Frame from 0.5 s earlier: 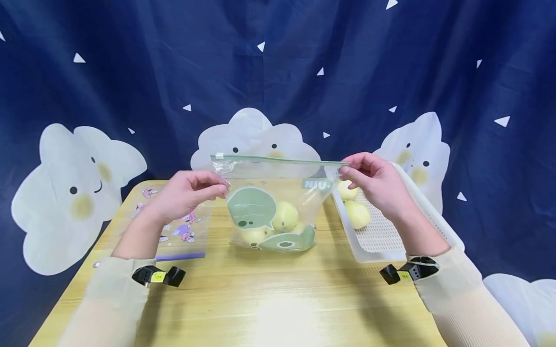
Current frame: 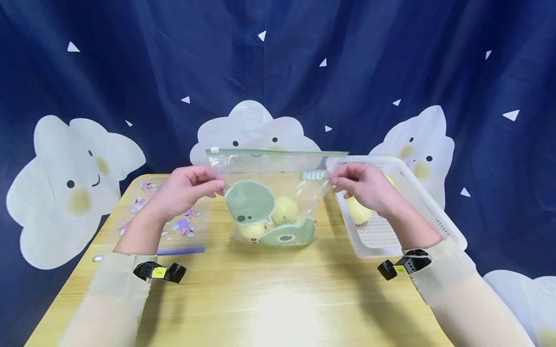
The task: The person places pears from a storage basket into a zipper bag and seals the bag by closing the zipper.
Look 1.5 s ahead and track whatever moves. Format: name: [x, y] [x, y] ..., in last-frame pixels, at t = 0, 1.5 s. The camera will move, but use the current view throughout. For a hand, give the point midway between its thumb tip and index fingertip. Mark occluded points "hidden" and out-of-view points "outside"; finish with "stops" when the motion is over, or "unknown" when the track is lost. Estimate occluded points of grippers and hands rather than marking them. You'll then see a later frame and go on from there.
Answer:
green monster-print zipper bag with pears: [275, 198] [274, 162]
left hand: [221, 184] [232, 136]
right hand: [330, 181] [319, 139]

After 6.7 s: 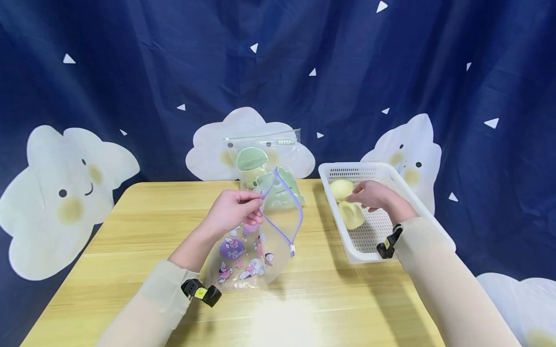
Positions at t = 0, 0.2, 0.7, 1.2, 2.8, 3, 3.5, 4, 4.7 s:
yellow pear: [350, 216] [350, 216] [350, 216] [347, 198] [261, 234] [256, 236] [254, 237] [248, 234] [248, 234]
left hand: [262, 202] [262, 204] [261, 203] [259, 202] [270, 192] [260, 190] [250, 194] stops
right hand: [350, 199] [348, 207] [346, 208] [346, 192] [262, 212] [265, 216] [320, 184] [364, 175] [368, 187]

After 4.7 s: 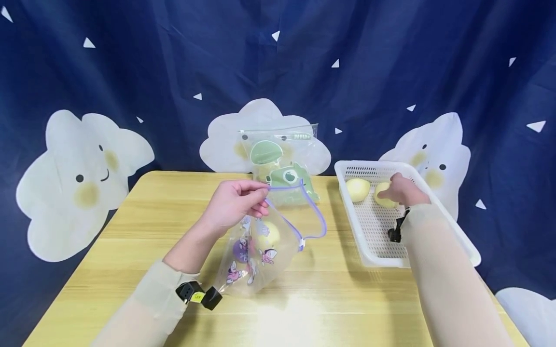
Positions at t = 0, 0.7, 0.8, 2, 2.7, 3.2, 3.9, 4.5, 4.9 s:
yellow pear: [387, 195] [385, 166] [376, 161] [277, 263] stops
yellow pear: [357, 190] [357, 190] [357, 190] [357, 190] [357, 190] [357, 190] [357, 190] [361, 199] [371, 190]
left hand: [266, 192] [269, 192] [269, 192] [278, 191] [271, 194] [270, 196] stops
right hand: [387, 188] [386, 158] [377, 153] [287, 208] [321, 184] [354, 171] [357, 184] [355, 196] [367, 185]

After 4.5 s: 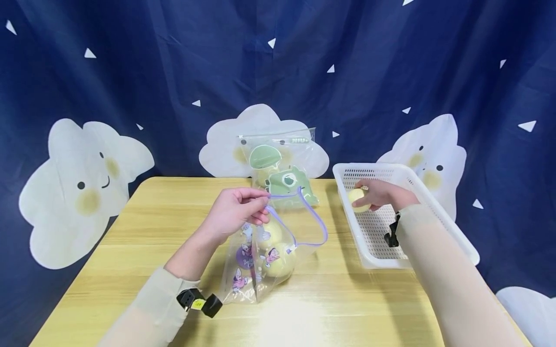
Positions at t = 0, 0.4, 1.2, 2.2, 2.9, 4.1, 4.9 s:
purple cartoon-print zipper bag: [265, 248] [265, 247] [266, 248] [264, 250] [260, 246] [262, 238] [289, 226]
yellow pear: [359, 200] [368, 191] [334, 182] [297, 220] [263, 235] hidden hidden
left hand: [267, 201] [267, 200] [268, 200] [269, 200] [267, 192] [255, 187] [256, 194]
right hand: [354, 198] [365, 187] [337, 181] [299, 224] [283, 214] [299, 222] [322, 199]

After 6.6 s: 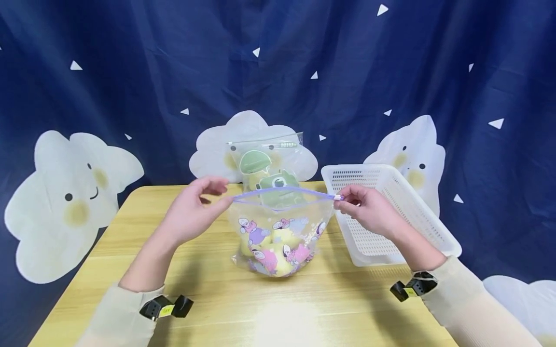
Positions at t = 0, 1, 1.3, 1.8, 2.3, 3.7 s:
left hand: [231, 193] [332, 197] [330, 201] [312, 203] [258, 205] [211, 200]
right hand: [336, 206] [332, 204] [332, 206] [331, 208] [335, 208] [331, 192]

